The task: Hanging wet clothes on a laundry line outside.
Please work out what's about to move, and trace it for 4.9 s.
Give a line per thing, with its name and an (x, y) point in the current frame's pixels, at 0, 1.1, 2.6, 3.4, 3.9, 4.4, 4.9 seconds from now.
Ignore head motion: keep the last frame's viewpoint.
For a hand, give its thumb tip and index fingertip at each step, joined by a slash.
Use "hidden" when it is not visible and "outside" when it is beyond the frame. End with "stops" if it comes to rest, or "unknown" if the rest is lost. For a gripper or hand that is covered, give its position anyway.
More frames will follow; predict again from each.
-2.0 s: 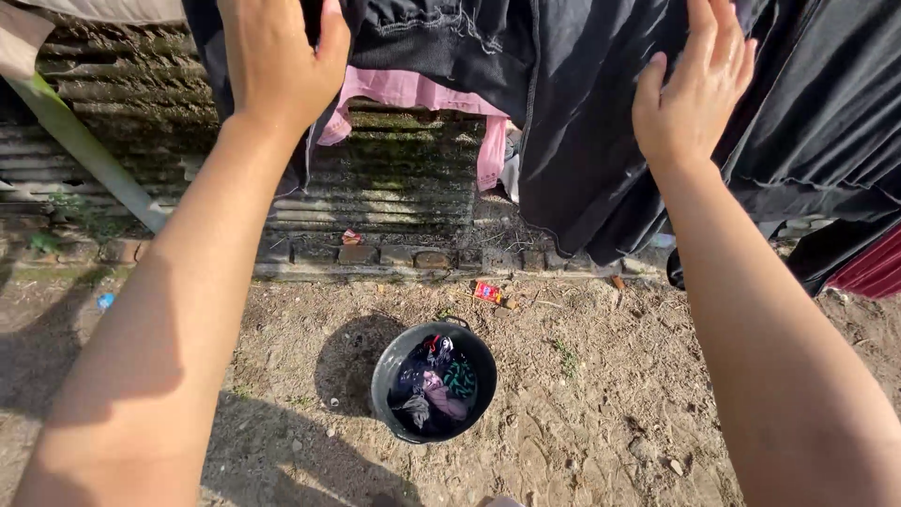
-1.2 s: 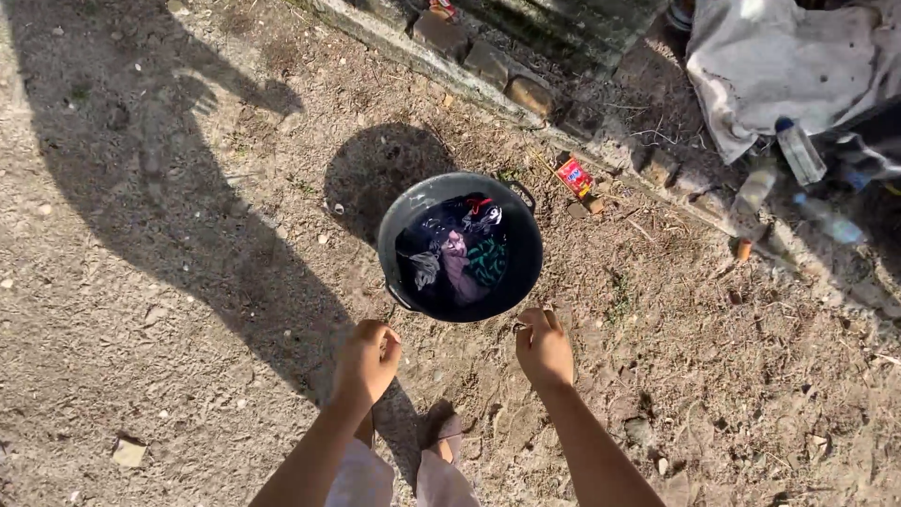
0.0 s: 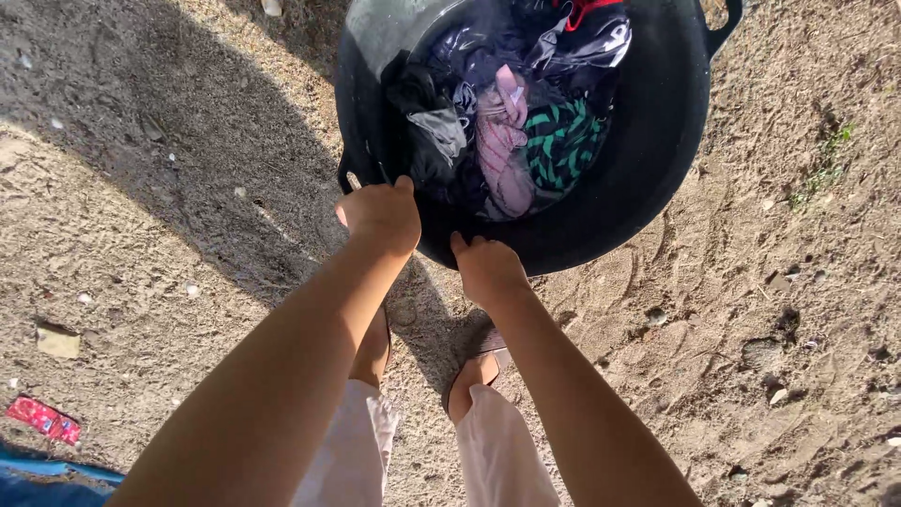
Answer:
black plastic laundry tub: (522, 96) (462, 147) stops
dark grey T-shirt: (429, 130) (462, 244) hidden hidden hidden hidden hidden
left hand: (399, 218)/(394, 196) (442, 262)/(455, 253) unknown
right hand: (478, 266)/(460, 232) (484, 198)/(472, 199) unknown

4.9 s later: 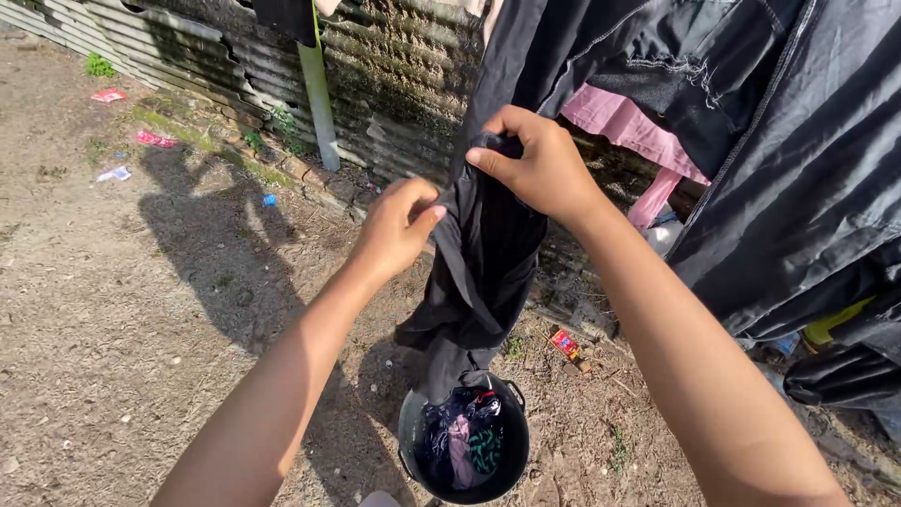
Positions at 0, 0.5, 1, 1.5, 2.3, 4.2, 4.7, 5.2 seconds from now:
dark grey T-shirt: (476, 275) (359, 235) (230, 199) (309, 187) (365, 92) outside outside outside
left hand: (438, 206)/(428, 196) (329, 91)/(335, 80) (196, 26)/(201, 17) (174, 117)/(179, 84) outside unknown
right hand: (475, 163)/(489, 141) (518, 203)/(511, 233) (303, 211)/(307, 208) (427, 137)/(437, 125) outside outside (508, 46)/(517, 22) (509, 138)/(517, 132)

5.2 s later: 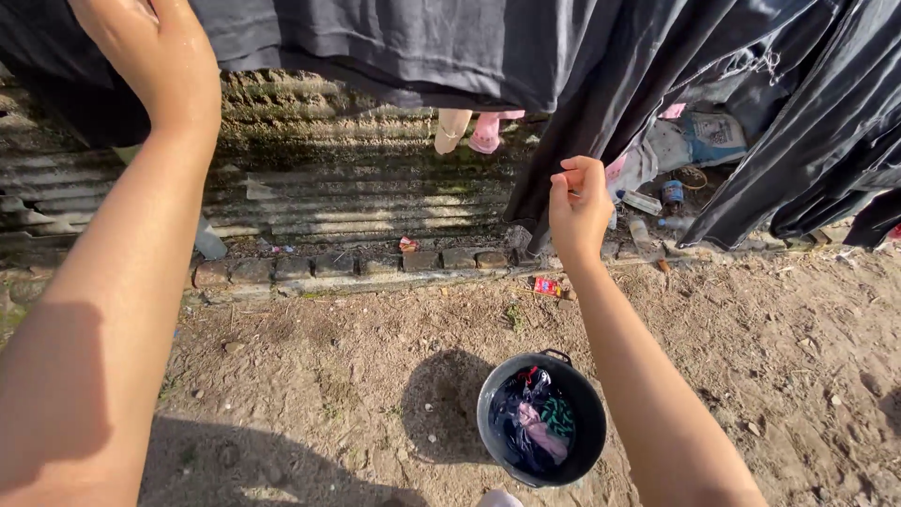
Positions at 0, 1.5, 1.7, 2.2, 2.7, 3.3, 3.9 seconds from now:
navy zigzag jersey with red trim: (528, 387) (528, 387) (558, 390) (547, 408) (602, 391) (623, 428) (590, 379)
right hand: (560, 176)/(569, 167) (543, 415)/(541, 406) (550, 394)/(547, 375) (551, 426)/(554, 427) (607, 378)/(595, 364) (600, 383)/(583, 383) (607, 350)/(575, 352)

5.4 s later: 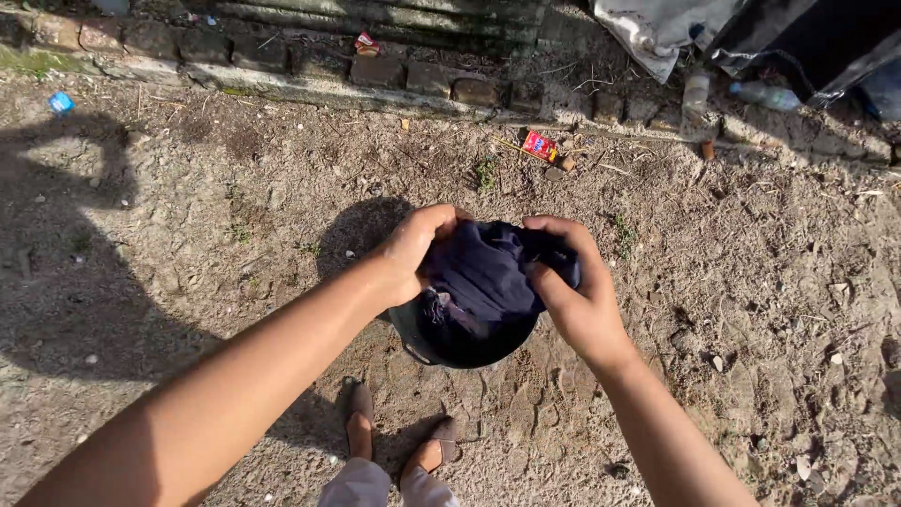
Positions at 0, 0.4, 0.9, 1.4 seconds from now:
navy zigzag jersey with red trim: (486, 275) (245, 297) outside outside
left hand: (457, 220)/(468, 227) (219, 209)/(244, 177) outside outside
right hand: (530, 270)/(526, 235) (302, 310)/(292, 268) outside outside

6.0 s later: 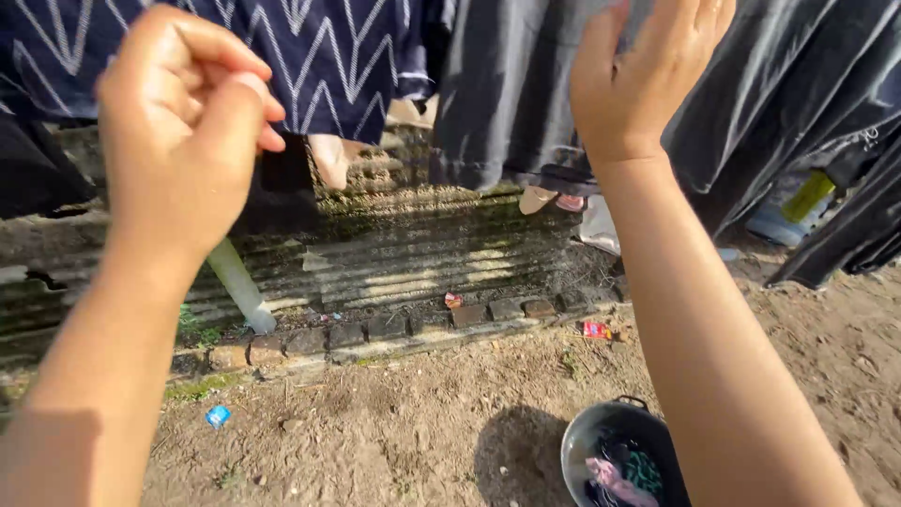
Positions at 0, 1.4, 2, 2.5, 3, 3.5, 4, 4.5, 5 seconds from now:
navy shorts with patterned waistband: (600, 493) (600, 493) (600, 493) (617, 487) (659, 459) (691, 444) (707, 433) (684, 392) (651, 418)
left hand: (253, 86)/(257, 81) (626, 471)/(620, 479) (616, 506)/outside (607, 477)/(603, 462) (646, 452)/(640, 430) (701, 434)/(667, 399) (699, 397)/(705, 387) (657, 368)/(668, 378) (647, 389)/(662, 389)

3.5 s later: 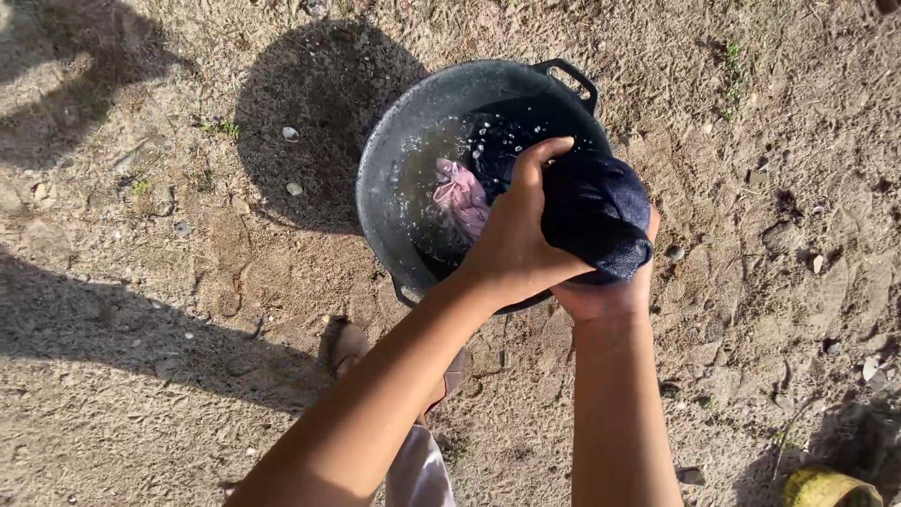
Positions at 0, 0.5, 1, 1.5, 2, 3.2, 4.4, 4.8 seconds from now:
navy shorts with patterned waistband: (594, 214) (637, 215) (643, 108) (535, 164) (253, 177) hidden hidden hidden
left hand: (615, 264)/(580, 144) (680, 178)/(723, 145) (602, 31)/(620, 74) (538, 103)/(578, 112) outside/(70, 198) unknown
right hand: (622, 185)/(581, 170) (702, 147)/(607, 140) (770, 57)/(733, 55) (604, 140)/(584, 134) (210, 315)/(58, 210) unknown

